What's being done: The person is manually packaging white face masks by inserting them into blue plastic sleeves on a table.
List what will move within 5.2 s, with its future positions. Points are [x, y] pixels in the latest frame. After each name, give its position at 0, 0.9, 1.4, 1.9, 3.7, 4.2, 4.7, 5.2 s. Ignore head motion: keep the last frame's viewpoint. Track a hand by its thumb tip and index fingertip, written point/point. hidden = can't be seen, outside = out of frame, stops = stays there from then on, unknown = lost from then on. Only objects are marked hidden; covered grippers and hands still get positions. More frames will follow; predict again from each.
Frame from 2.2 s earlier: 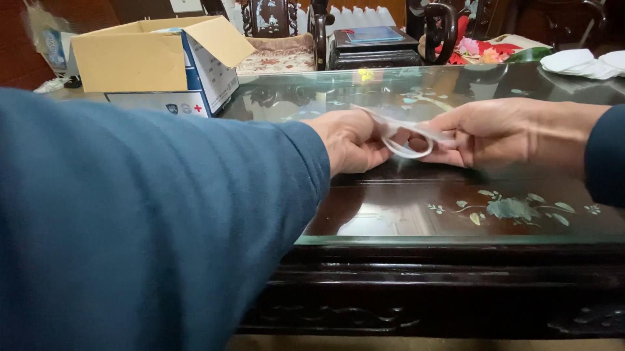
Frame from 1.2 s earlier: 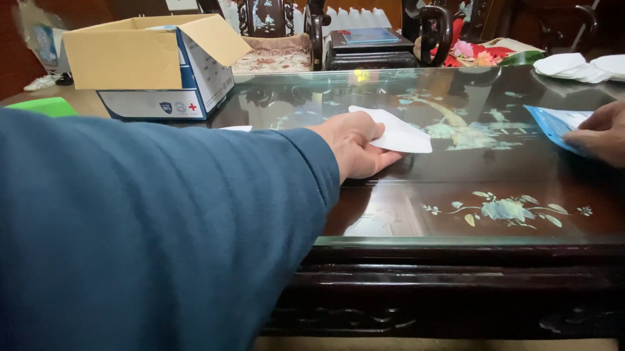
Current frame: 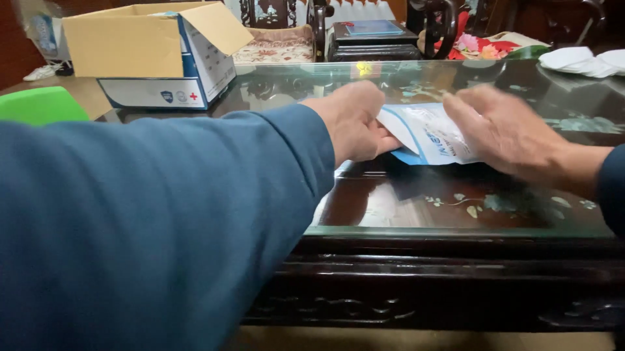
white folded face mask: [236, 121] [236, 121] [236, 121] [236, 121] [392, 45] [397, 114] [401, 118] [399, 109]
blue plastic mask sleeve: [435, 134] [443, 144] [441, 145] [444, 135] [596, 148] stops
left hand: [380, 109]/[399, 106] [380, 158]/[385, 161] [381, 173]/[387, 170] [344, 123]/[346, 129] [346, 46]/[344, 51] [384, 121]/[389, 126] [391, 113]/[392, 123] [391, 124]/[391, 124]
right hand: [443, 96]/[450, 101] [448, 121]/[444, 105] [441, 129]/[444, 145] [457, 125]/[472, 149] [497, 25]/[484, 55] [411, 114]/[403, 128] [411, 124]/[403, 132] [411, 118]/[408, 125]

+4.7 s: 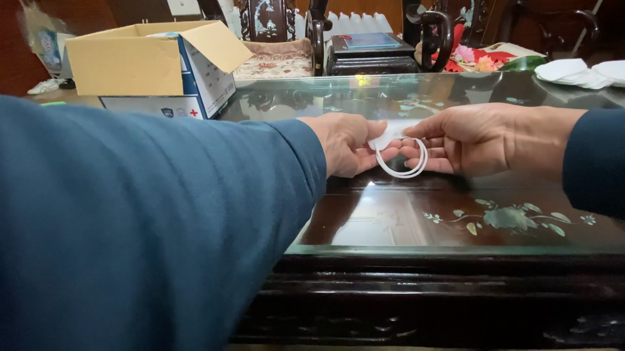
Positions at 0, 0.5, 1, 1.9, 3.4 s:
white folded face mask: [393, 132] [391, 123] [396, 107] [394, 136] hidden
blue plastic mask sleeve: [587, 157] [587, 157] [587, 157] [560, 133] [429, 151]
left hand: [385, 125]/[386, 135] [385, 136]/[385, 136] [380, 140]/[388, 135] [381, 136]/[386, 127] [400, 151]/[405, 142]
right hand: [404, 136]/[397, 143] [404, 129]/[402, 136] [418, 137]/[401, 139] [535, 129]/[578, 124] [436, 115]/[436, 107]

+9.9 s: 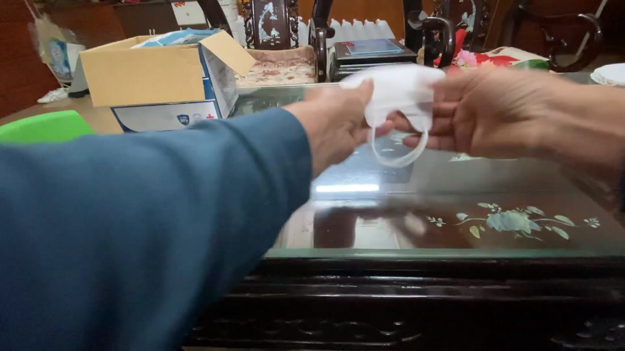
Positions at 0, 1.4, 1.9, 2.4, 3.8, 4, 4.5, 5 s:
white folded face mask: [398, 93] [396, 152] [404, 151] [413, 148] hidden hidden hidden hidden
blue plastic mask sleeve: hidden hidden hidden [462, 128] [464, 166] [469, 169] [467, 167] [463, 168]
left hand: [374, 71]/[370, 96] [378, 141]/[378, 132] [383, 137]/[376, 139] [391, 138]/[399, 136] [444, 169]/[449, 162] [431, 180]/[437, 177] [400, 183]/[412, 188] [390, 140]/[400, 167]
right hand: [419, 78]/[397, 105] [431, 122]/[432, 141] unknown

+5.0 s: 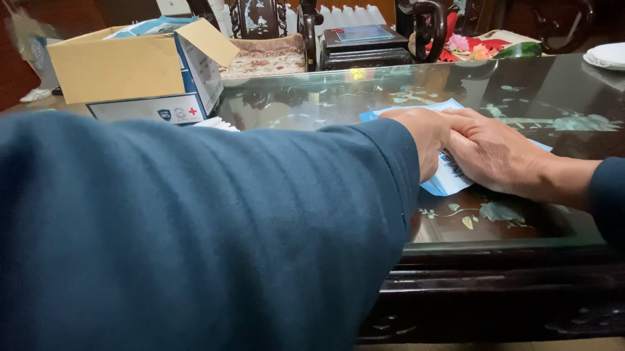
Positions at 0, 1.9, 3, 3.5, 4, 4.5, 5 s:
blue plastic mask sleeve: [449, 156] [568, 133] hidden hidden hidden hidden hidden
white folded face mask: hidden [196, 130] [193, 109] [402, 102] [397, 110] [388, 99] [393, 132]
left hand: [377, 129]/[388, 157] [192, 143]/[146, 140] [184, 117]/[165, 126] [377, 86]/[375, 99] [386, 113]/[390, 126] [386, 139]/[398, 137] [326, 92]/[379, 123]
right hand: [442, 127]/[417, 145] [573, 122]/[579, 136] unknown

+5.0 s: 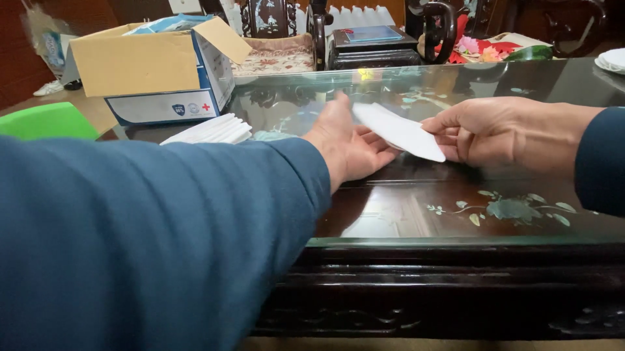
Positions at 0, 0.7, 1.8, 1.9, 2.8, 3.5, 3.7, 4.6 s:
blue plastic mask sleeve: hidden [566, 133] [453, 151] [456, 154] [457, 150] [455, 143] [537, 133] [581, 135]
left hand: [335, 92]/[387, 123] [387, 134]/[386, 129] [427, 143]/[442, 136] [436, 161]/[428, 156] [399, 165]/[404, 162] [336, 132]/[345, 147] [333, 134]/[344, 153] [248, 112]/[250, 106]
right hand: [426, 130]/[424, 131] [550, 138]/[576, 129] [447, 118]/[453, 148] [447, 118]/[442, 142] [454, 126]/[429, 138] [458, 136]/[461, 154] [544, 129]/[566, 151] [593, 126]/[607, 146]

